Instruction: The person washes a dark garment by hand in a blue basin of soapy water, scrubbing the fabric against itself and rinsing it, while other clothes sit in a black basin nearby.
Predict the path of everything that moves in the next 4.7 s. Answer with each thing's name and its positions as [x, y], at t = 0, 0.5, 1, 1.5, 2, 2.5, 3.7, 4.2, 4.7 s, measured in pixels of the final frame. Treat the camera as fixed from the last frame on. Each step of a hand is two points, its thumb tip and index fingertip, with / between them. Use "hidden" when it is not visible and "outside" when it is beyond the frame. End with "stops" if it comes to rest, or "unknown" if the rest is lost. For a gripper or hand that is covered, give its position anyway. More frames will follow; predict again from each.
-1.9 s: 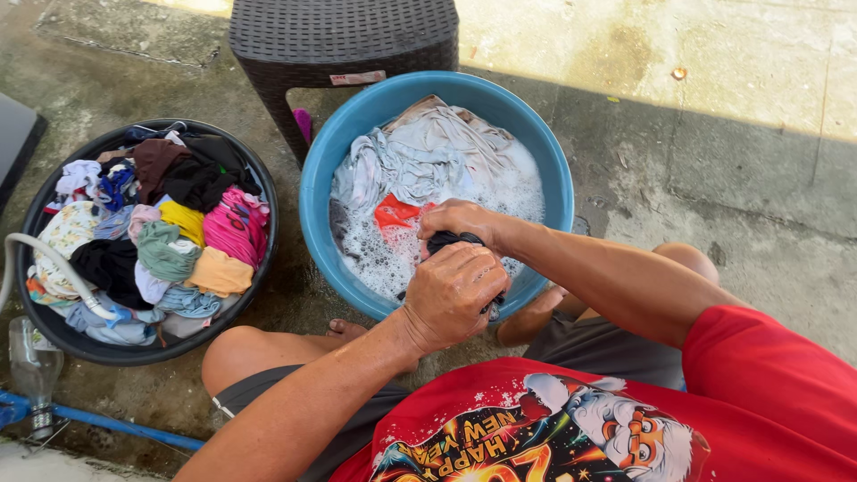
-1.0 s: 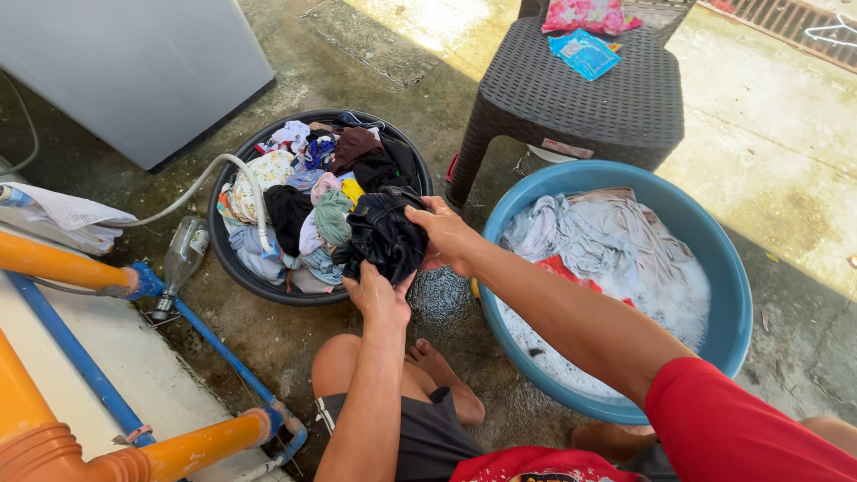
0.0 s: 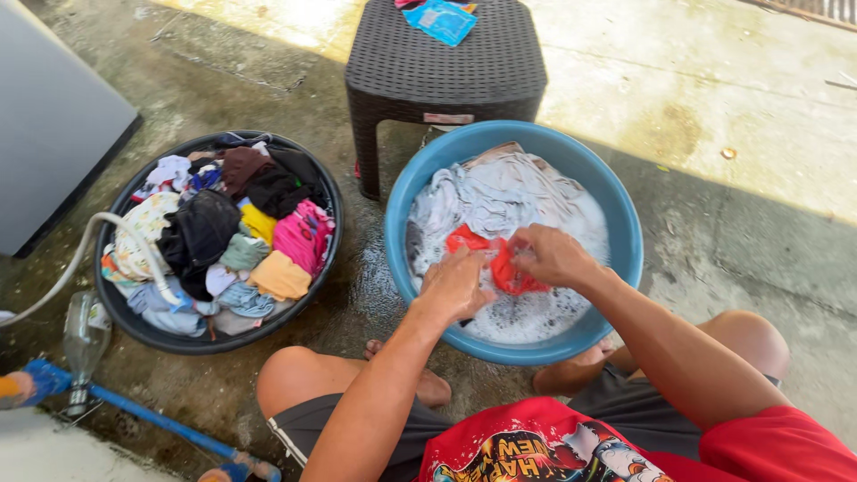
red-orange garment: [495, 261] [462, 271] [502, 196] [465, 167] stops
dark grey-black garment: hidden hidden [456, 275] [426, 269] [419, 208] [446, 234] [466, 260] [451, 237] [418, 224]
left hand: [493, 300]/[485, 261] [444, 287]/[448, 266] [450, 295]/[431, 273] [428, 232]/[431, 243] [363, 137]/[369, 141] [405, 224]/[390, 210] [457, 223]/[472, 230] [469, 266]/[443, 247] [415, 177]/[424, 176]
right hand: [512, 263]/[512, 243] [479, 290]/[474, 267] [503, 142]/[488, 138] [477, 246]/[466, 213] [463, 218]/[453, 217] [473, 222]/[469, 208] [442, 216]/[457, 225] [429, 183]/[433, 207] [459, 269]/[462, 258]

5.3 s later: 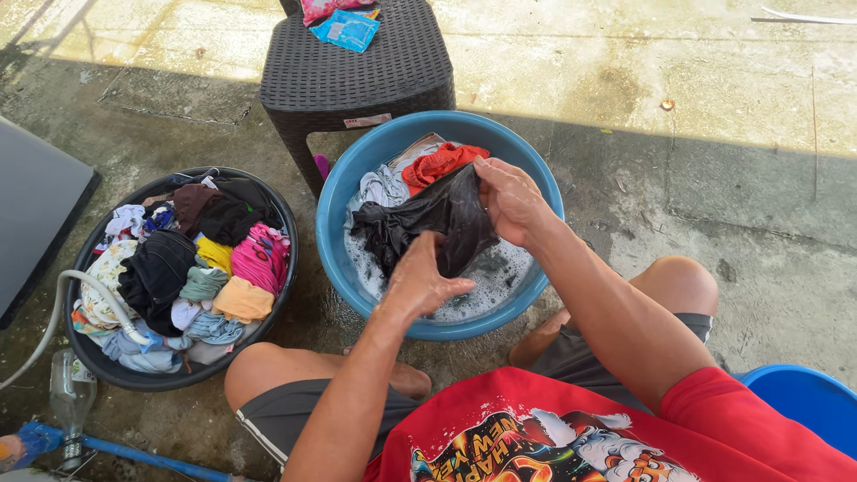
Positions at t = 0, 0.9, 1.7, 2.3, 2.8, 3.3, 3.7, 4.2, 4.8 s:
dark grey-black garment: [431, 225] [447, 225] [440, 236] [440, 237] [440, 236] [434, 256] [452, 243] [462, 192] [422, 237]
left hand: [464, 282]/[437, 245] [417, 226]/[413, 219] [422, 235]/[432, 234] [430, 255]/[438, 267] [349, 244]/[361, 236] [384, 217]/[397, 206] [421, 273]/[395, 255] [408, 240]/[404, 238] [431, 295]/[421, 281]
right hand: [479, 159]/[471, 169] [538, 131]/[537, 137] [445, 238]/[460, 245] [450, 268]/[450, 263] [568, 177]/[550, 181] [474, 240]/[483, 212] [457, 184]/[459, 190] [513, 91]/[519, 101] [467, 272]/[446, 248]

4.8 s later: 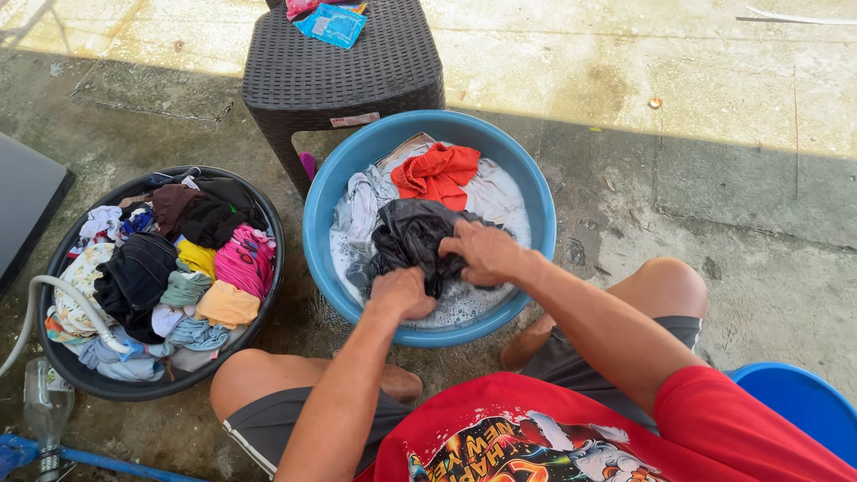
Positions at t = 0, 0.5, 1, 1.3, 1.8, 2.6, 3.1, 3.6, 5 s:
dark grey-black garment: [419, 241] [442, 253] [465, 237] [436, 247] [458, 254] [441, 274] [471, 233] [464, 269] [466, 252]
left hand: [428, 300]/[418, 285] [439, 294]/[434, 290] [430, 274]/[424, 254] [414, 216]/[439, 222] [434, 225]/[447, 236] [441, 253]/[442, 250] [433, 257]/[427, 261] [438, 231]/[458, 239] [435, 287]/[425, 263]
right hand: [465, 276]/[443, 253] [459, 306]/[451, 271] [464, 205]/[465, 209] [408, 225]/[410, 234] [408, 292]/[424, 285] [443, 301]/[437, 249] [509, 155]/[486, 163] [434, 212]/[449, 221] [471, 205]/[468, 198]

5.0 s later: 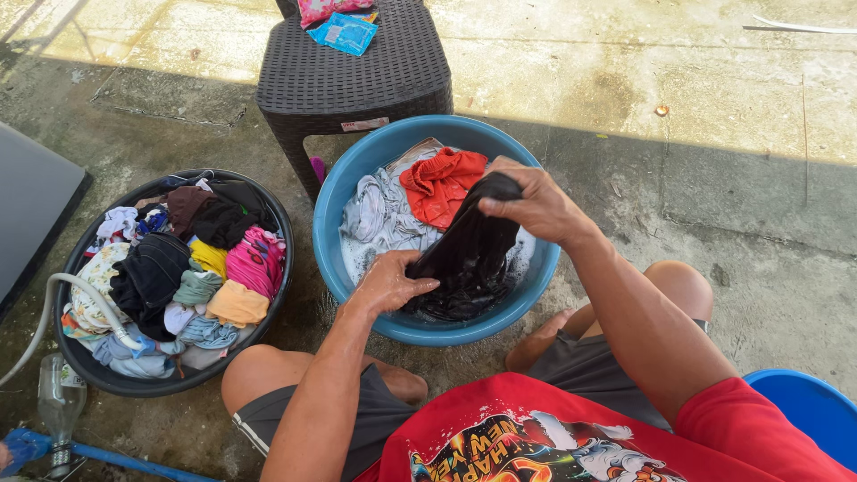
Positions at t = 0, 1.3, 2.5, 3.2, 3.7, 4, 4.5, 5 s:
dark grey-black garment: [471, 252] [459, 269] [456, 286] [443, 273] [438, 259] [471, 251] [457, 285] [449, 271]
left hand: [441, 287]/[431, 263] [429, 307]/[426, 300] [410, 245]/[447, 238] [434, 292]/[422, 286] [437, 219]/[447, 227] [446, 283]/[435, 256] [424, 238]/[445, 235] [432, 246]/[442, 252]
right hand: [477, 205]/[474, 198] [477, 289]/[462, 279] [419, 239]/[441, 248] [480, 299]/[467, 284] [446, 295]/[440, 248] [474, 225]/[468, 218] [423, 241]/[439, 244] [461, 232]/[462, 202]

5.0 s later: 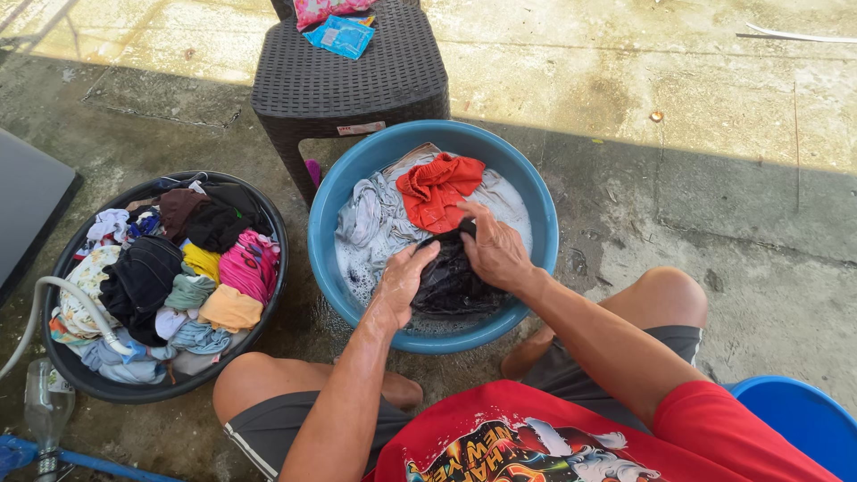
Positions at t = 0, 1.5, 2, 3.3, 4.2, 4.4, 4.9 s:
dark grey-black garment: [450, 274] [468, 263] [462, 288] [434, 255] [447, 279] [451, 279] [451, 272]
left hand: [433, 249]/[442, 255] [440, 285]/[432, 268] [460, 245]/[466, 255] [415, 231]/[414, 209] [444, 239]/[463, 243] [435, 240]/[450, 246] [432, 306]/[426, 304]
right hand: [463, 236]/[464, 206] [483, 241]/[473, 232] [439, 222]/[451, 232] [450, 276]/[451, 255] [417, 274]/[437, 279] [423, 269]/[441, 257] [474, 306]/[459, 282]

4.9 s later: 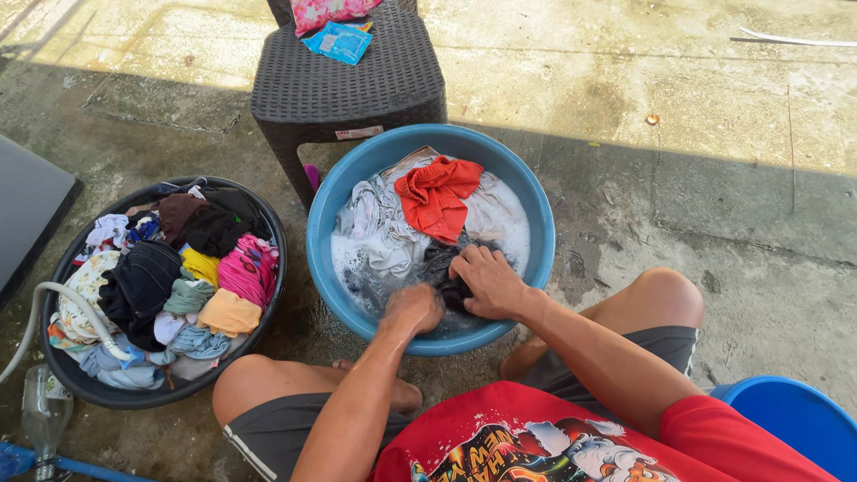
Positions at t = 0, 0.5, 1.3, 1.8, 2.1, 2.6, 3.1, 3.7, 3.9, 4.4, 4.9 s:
dark grey-black garment: [449, 270] [441, 261] [465, 281] [452, 247] [433, 210] [446, 264] [426, 247] [437, 267] [464, 284] [470, 257] [431, 253]
left hand: [430, 305]/[424, 303] [430, 244]/[413, 208] [446, 241]/[463, 255] [428, 270]/[420, 257] [341, 198]/[357, 186] [416, 323]/[419, 316] [402, 224]/[408, 205] [406, 220]/[438, 240] [453, 251]/[472, 263] [487, 298]/[485, 286] [407, 234]/[427, 222]
right hand: [472, 304]/[457, 280] [457, 248]/[450, 235] [436, 236]/[451, 240] [495, 162]/[511, 170] [513, 157]/[525, 150] [466, 294]/[465, 279] [447, 272]/[447, 257] [423, 245]/[419, 254] [447, 220]/[460, 230] [449, 174]/[469, 196] [460, 281]/[439, 257]

